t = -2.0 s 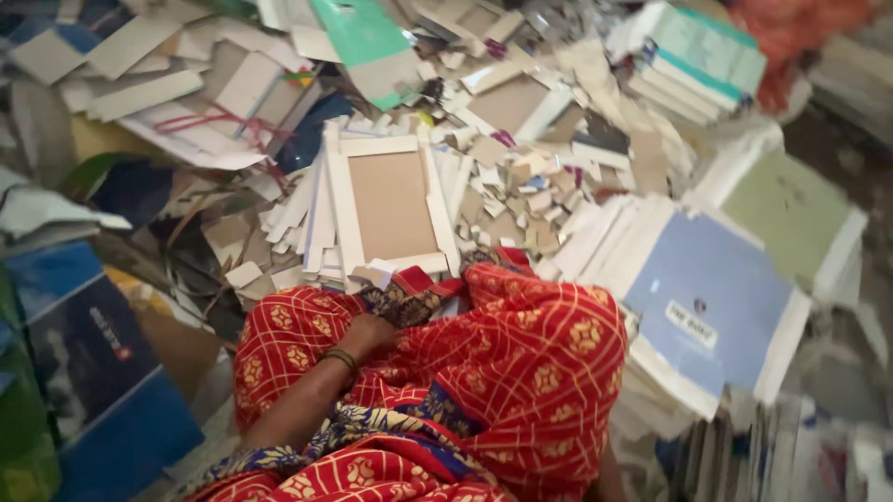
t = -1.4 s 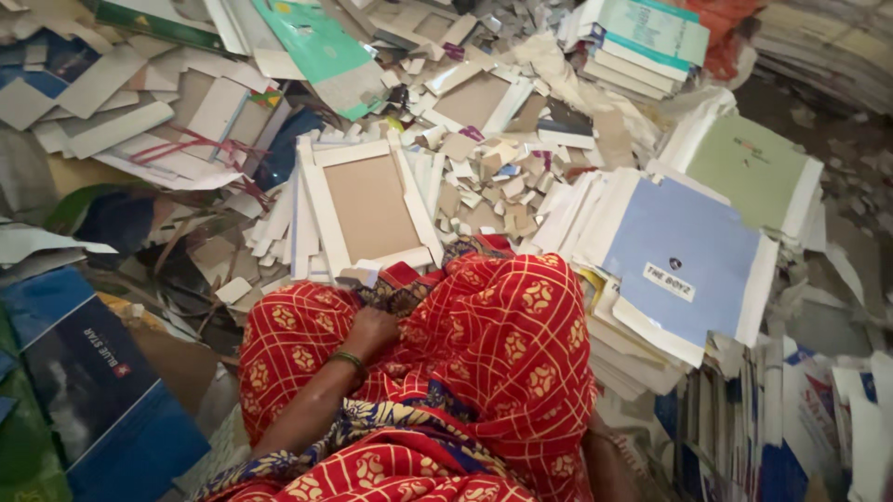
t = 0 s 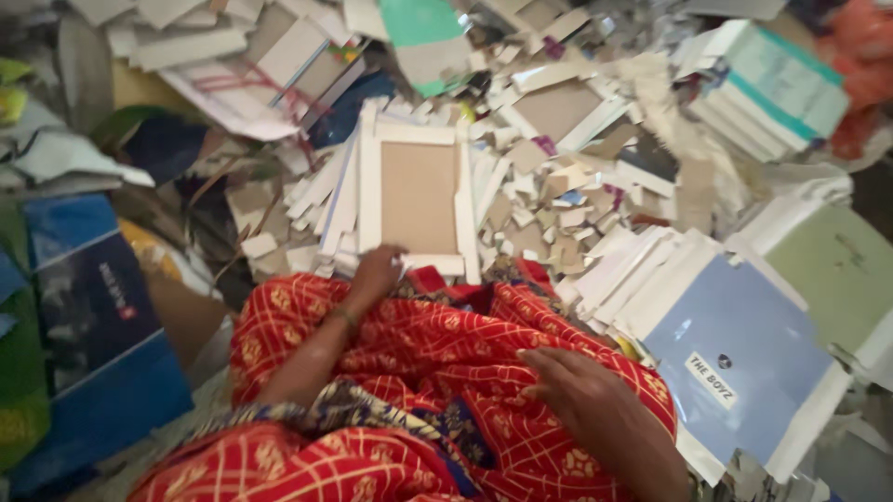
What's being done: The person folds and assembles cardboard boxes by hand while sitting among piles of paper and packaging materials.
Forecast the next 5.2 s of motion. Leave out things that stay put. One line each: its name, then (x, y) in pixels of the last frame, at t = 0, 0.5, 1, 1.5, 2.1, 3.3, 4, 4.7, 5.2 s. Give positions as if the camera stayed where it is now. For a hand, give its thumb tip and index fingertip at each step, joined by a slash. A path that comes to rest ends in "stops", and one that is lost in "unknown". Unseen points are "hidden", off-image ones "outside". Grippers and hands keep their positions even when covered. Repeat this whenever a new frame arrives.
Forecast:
flattened brown cardboard box with white flaps: (417, 197) (417, 197) (422, 206) (413, 137) (426, 165) (478, 272) (489, 181) (481, 214) (484, 227)
left hand: (401, 264)/(404, 252) (392, 227)/(366, 206) (392, 219)/(381, 217) (333, 194)/(336, 182) (335, 226)/(338, 219) (701, 370)/(724, 335) (645, 276)/(663, 221) (451, 200)/(409, 95) (408, 119)/(405, 112)
right hand: (528, 399)/(518, 356) (533, 364)/(531, 325) (513, 351)/(514, 317) (526, 358)/(519, 322) (514, 198)/(517, 175) (567, 183)/(596, 142) (576, 210)/(608, 166) (567, 235)/(564, 215) (591, 236)/(587, 224)

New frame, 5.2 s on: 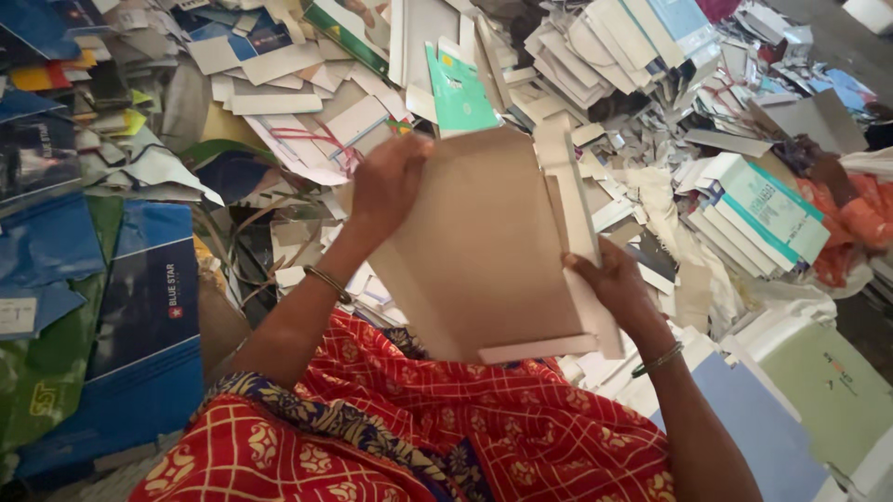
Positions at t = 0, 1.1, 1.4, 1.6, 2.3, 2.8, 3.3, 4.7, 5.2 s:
flattened brown cardboard box with white flaps: (483, 248) (498, 223) (518, 192) (528, 204) (509, 199) (495, 183) (513, 214) (503, 298) (505, 292)
left hand: (432, 148)/(430, 143) (417, 226)/(406, 214) (405, 193)/(413, 198) (420, 179)/(422, 184) (422, 170)/(446, 171) (370, 170)/(383, 170) (446, 187)/(410, 126) (488, 246)/(490, 241) (484, 253)/(494, 246)
right hand: (569, 259)/(569, 251) (592, 219)/(606, 228) (629, 201)/(642, 215) (637, 205)/(638, 201) (585, 228)/(595, 196) (597, 224)/(598, 209) (594, 226)/(596, 210) (499, 252)/(497, 255) (504, 261)/(498, 246)

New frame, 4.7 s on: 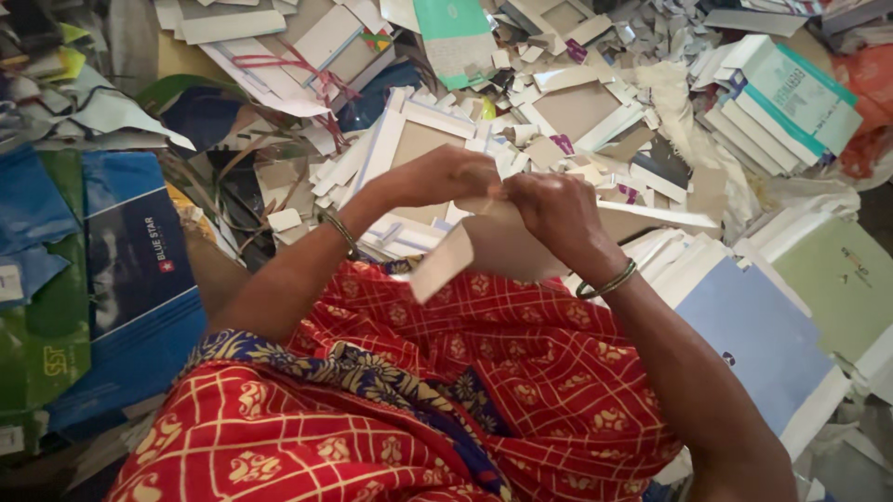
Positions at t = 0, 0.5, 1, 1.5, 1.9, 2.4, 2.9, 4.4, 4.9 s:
flattened brown cardboard box with white flaps: (513, 240) (516, 233) (552, 224) (573, 194) (558, 161) (536, 168) (460, 155) (468, 214) (478, 186)
left hand: (496, 184)/(498, 178) (492, 191)/(502, 183) (521, 186)/(518, 174) (334, 54)/(339, 52) (419, 162)/(395, 92) (456, 74)/(447, 60) (529, 148)/(535, 131) (497, 188)/(504, 176) (493, 135)/(491, 130)
right hand: (508, 190)/(506, 193) (514, 200)/(507, 182) (535, 179)/(529, 171) (596, 139)/(594, 133) (665, 124)/(662, 121) (679, 149)/(681, 132) (555, 177)/(566, 127) (528, 185)/(521, 172) (573, 180)/(582, 113)

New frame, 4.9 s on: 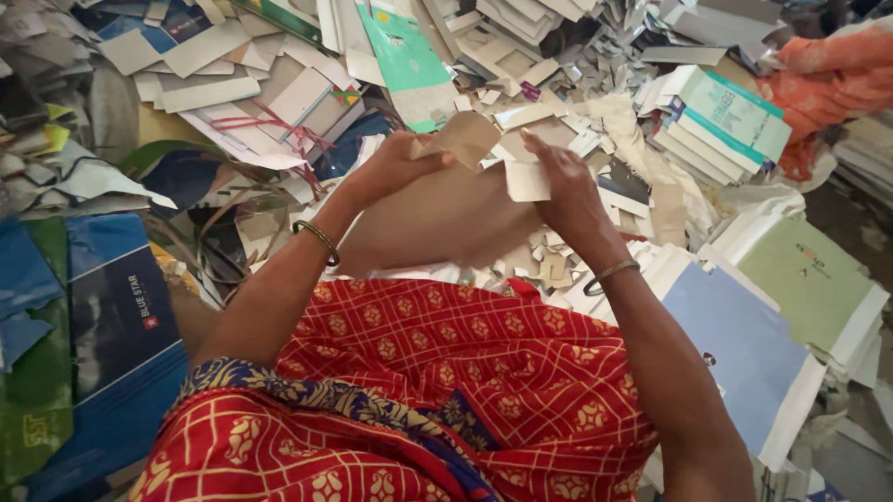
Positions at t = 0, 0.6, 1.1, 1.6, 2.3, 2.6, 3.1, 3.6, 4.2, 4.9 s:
flattened brown cardboard box with white flaps: (440, 209) (523, 213) (503, 239) (521, 247) (510, 228) (493, 221) (501, 163) (448, 170) (416, 224) (432, 223)
left hand: (448, 161)/(447, 158) (453, 185)/(452, 185) (465, 184)/(464, 178) (486, 170)/(474, 166) (420, 110)/(421, 115) (280, 82)/(279, 77) (373, 166)/(332, 127) (377, 84)/(369, 83) (470, 181)/(466, 146) (477, 154)/(463, 134)
right hand: (525, 194)/(522, 134) (527, 184)/(505, 165) (481, 219)/(488, 188) (477, 191)/(479, 179) (511, 155)/(509, 159) (560, 149)/(557, 154) (616, 123)/(618, 129) (610, 149)/(615, 139) (483, 172)/(485, 150) (490, 178)/(503, 133)

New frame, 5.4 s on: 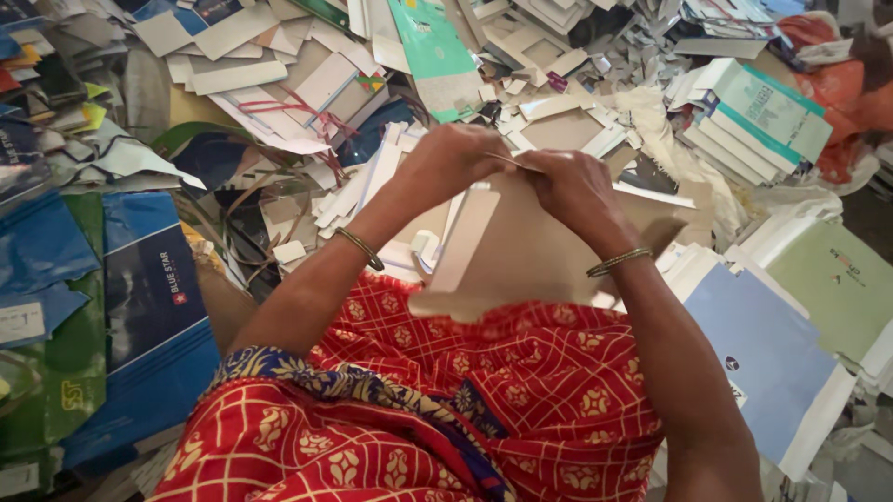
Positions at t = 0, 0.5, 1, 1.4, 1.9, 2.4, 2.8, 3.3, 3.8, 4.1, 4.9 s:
flattened brown cardboard box with white flaps: (530, 240) (521, 236) (490, 226) (521, 223) (516, 186) (498, 173) (457, 199) (460, 207) (464, 214) (456, 225) (445, 248)
left hand: (507, 165)/(506, 158) (505, 150)/(500, 150) (496, 159)/(499, 149) (361, 59)/(351, 52) (461, 145)/(414, 61) (398, 115)/(385, 90) (448, 113)/(427, 83) (446, 119)/(440, 85) (455, 142)/(457, 129) (463, 163)/(462, 166) (499, 203)/(506, 192)
right hand: (522, 168)/(516, 163) (508, 164)/(511, 163) (505, 161)/(509, 159) (551, 149)/(556, 148) (598, 130)/(602, 124) (603, 132)/(613, 121) (503, 184)/(538, 101) (523, 157)/(530, 111) (557, 169)/(563, 161) (549, 176)/(563, 154) (520, 201)/(518, 198)

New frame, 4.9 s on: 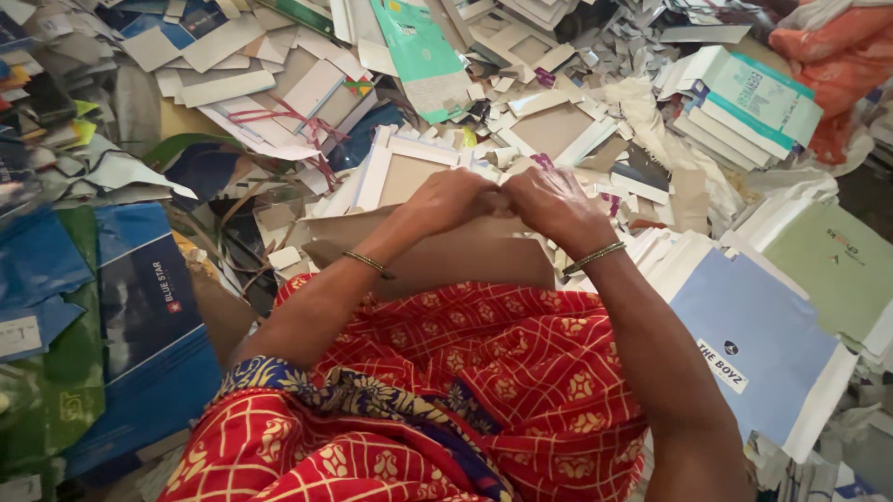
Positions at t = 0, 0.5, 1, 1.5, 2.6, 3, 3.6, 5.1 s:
flattened brown cardboard box with white flaps: (440, 251) (475, 248) (424, 237) (445, 206) (469, 127) (477, 143) (474, 156) (408, 97)
left hand: (491, 204)/(499, 193) (478, 178)/(485, 172) (481, 196)/(478, 192) (470, 143)/(472, 133) (327, 82)/(338, 71) (354, 106)/(366, 98) (351, 124)/(351, 109) (367, 159)/(363, 141)
right hand: (511, 201)/(510, 198) (502, 176)/(499, 167) (506, 186)/(499, 189) (540, 139)/(527, 127) (599, 139)/(649, 96) (577, 154)/(617, 111) (570, 153)/(572, 153) (483, 229)/(479, 197)

